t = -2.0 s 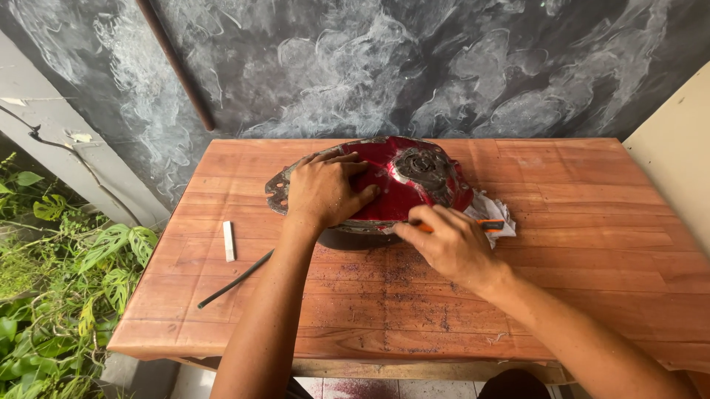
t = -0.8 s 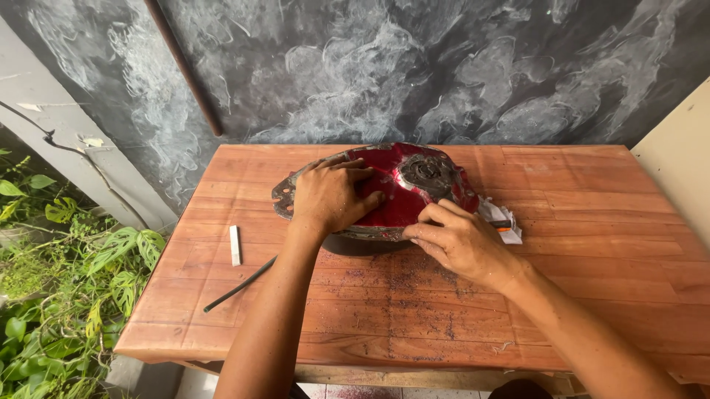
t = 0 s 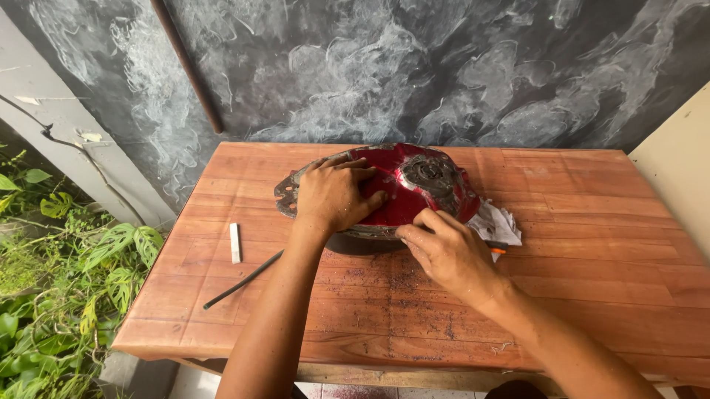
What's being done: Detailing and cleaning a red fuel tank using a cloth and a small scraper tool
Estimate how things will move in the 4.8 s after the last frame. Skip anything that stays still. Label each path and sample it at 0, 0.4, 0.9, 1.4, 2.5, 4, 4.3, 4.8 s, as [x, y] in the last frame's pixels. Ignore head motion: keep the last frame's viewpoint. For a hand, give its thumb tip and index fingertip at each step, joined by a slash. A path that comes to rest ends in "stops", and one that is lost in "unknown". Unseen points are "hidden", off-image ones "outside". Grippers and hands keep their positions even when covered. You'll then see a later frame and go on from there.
orange utility knife scraper: [453, 239] [451, 243] [444, 248] [448, 244] [472, 243] [520, 242] [523, 274] [506, 281]
crumpled white cloth: [498, 224] [498, 224] [498, 224] [498, 224] [498, 224] [498, 224] [498, 224] [480, 223]
left hand: [388, 193]/[377, 172] [385, 194]/[376, 172] [386, 191]/[377, 170] [387, 191]/[377, 173] [384, 188]/[378, 172] [383, 189]/[376, 171] [366, 177]/[362, 163] [362, 161]/[362, 152]
right hand: [409, 240]/[401, 239] [409, 237]/[400, 231] [405, 246]/[389, 237] [401, 244]/[390, 241] [416, 241]/[405, 237] [424, 242]/[422, 240] [443, 278]/[441, 279] [473, 238]/[484, 208]

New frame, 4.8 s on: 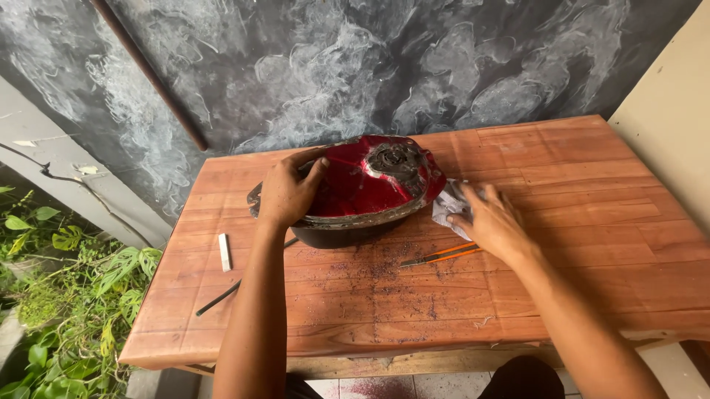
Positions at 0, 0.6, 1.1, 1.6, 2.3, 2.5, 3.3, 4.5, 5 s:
red fuel tank: [351, 191] [357, 186] [359, 183] [358, 190] [365, 190] [364, 190] [350, 190] [335, 193] [337, 191]
crumpled white cloth: [453, 205] [321, 193] [362, 209] [448, 177] [443, 161] [453, 158] [434, 185] [437, 196] [459, 212]
triangular white cloth piece: hidden [416, 238] [373, 261] [409, 249] stops
left hand: [324, 159]/[326, 151] [300, 164]/[312, 158] [312, 174]/[316, 162] [312, 170]/[314, 155] [324, 184]/[321, 171] [324, 184]/[322, 172] [308, 181]/[307, 159] [369, 197]/[358, 163] [376, 183]/[353, 159]
right hand: [452, 221]/[461, 190] [346, 218]/[331, 214] [378, 232]/[386, 231] [459, 178]/[462, 169] [456, 187]/[446, 179] [470, 184]/[462, 179] [434, 216]/[426, 210] [446, 203]/[447, 198] [451, 206]/[460, 212]

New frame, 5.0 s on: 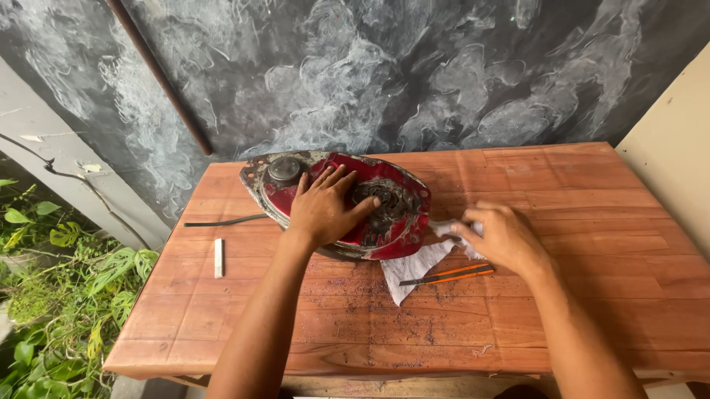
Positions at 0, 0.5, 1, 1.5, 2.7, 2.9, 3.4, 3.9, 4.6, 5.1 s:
orange utility knife scraper: [448, 275] [448, 275] [453, 270] [467, 240] [459, 231] [459, 229] [459, 233] [457, 225] [457, 221] [453, 228]
crumpled white cloth: [461, 234] [484, 225] stops
left hand: [379, 199]/[356, 174] [383, 209]/[374, 180] [366, 210]/[365, 189] [381, 202]/[370, 177] [368, 222]/[375, 185] [375, 206]/[370, 178] [376, 206]/[371, 171] [377, 206]/[371, 169] [375, 210]/[374, 172] [372, 220]/[375, 176]
right hand: [453, 226]/[462, 234] [437, 278]/[433, 273] [437, 278]/[421, 265] [439, 230]/[434, 242] [429, 224]/[411, 214] [417, 226]/[413, 221] [415, 225]/[409, 220] [412, 222]/[409, 216] [410, 216]/[404, 213] [406, 227]/[400, 224]

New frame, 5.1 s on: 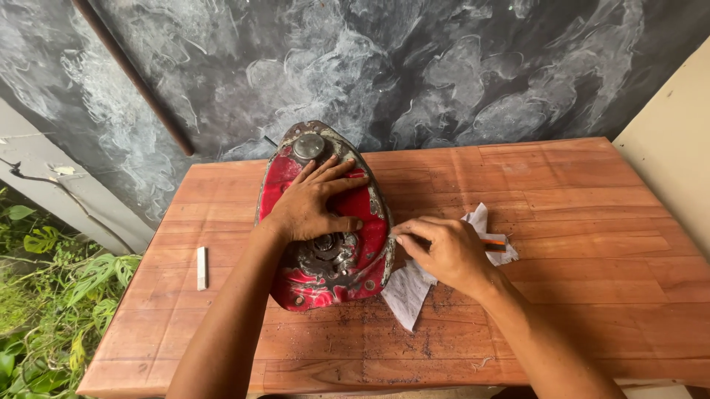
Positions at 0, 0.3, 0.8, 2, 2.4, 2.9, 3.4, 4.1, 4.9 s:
left hand: [363, 228]/[366, 181] [365, 226]/[368, 180] [365, 224]/[366, 180] [366, 223]/[366, 181] [368, 222]/[368, 179] [368, 217]/[366, 176] [368, 216]/[366, 176] [371, 212]/[363, 172] [372, 208]/[361, 170]
right hand: [400, 236]/[394, 233] [398, 217]/[395, 211] [400, 221]/[395, 215] [399, 236]/[397, 233] [399, 237]/[397, 233] [402, 223]/[399, 217] [405, 232]/[400, 227] [407, 232]/[402, 229] [406, 227]/[401, 221]

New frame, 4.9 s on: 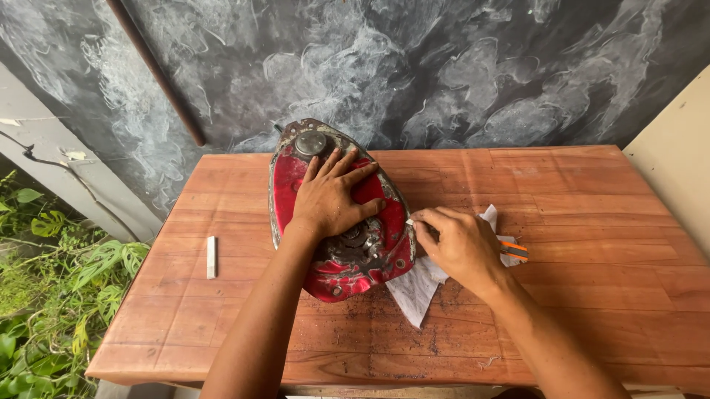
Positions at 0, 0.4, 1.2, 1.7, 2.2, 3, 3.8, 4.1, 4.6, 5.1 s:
orange utility knife scraper: [469, 238] [469, 240] [470, 243] [469, 251] [470, 247] [469, 245] [469, 250] [469, 254] stops
left hand: [385, 204]/[376, 167] [385, 203]/[376, 166] [385, 202]/[375, 164] [386, 203]/[375, 163] [397, 222]/[377, 173] [395, 216]/[377, 169] stops
right hand: [420, 225]/[414, 219] [419, 225]/[413, 219] [420, 228]/[414, 224] [418, 235]/[414, 232] [418, 229]/[414, 226] [419, 226]/[418, 222] [417, 232]/[416, 227] [419, 236]/[416, 233] [416, 244]/[412, 242] [419, 238]/[416, 235]

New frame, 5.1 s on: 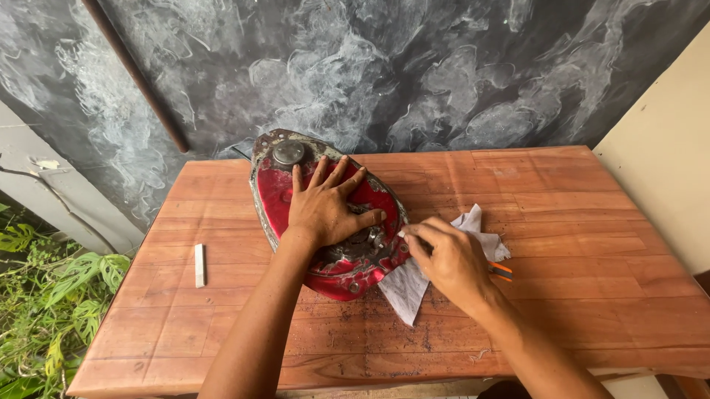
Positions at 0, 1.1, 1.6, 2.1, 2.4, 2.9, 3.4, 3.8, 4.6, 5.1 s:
orange utility knife scraper: [457, 254] [459, 248] [440, 259] [431, 266] [429, 264] [426, 268] [428, 266] [429, 268] [434, 257] [434, 259]
left hand: [386, 217]/[365, 170] [384, 221]/[367, 174] [394, 249]/[375, 204] [379, 287]/[378, 215] [384, 283]/[378, 211] [383, 279]/[378, 209] [386, 278]/[379, 207] [387, 277]/[381, 207] [394, 271]/[381, 204] [397, 274]/[382, 208]
right hand: [410, 237]/[407, 234] [413, 237]/[406, 234] [417, 251]/[401, 240] [415, 254]/[407, 253] [411, 254]/[403, 254] [409, 260]/[401, 262] [412, 256]/[404, 257] [415, 260]/[406, 260] [416, 248]/[408, 249] [418, 249]/[411, 248]

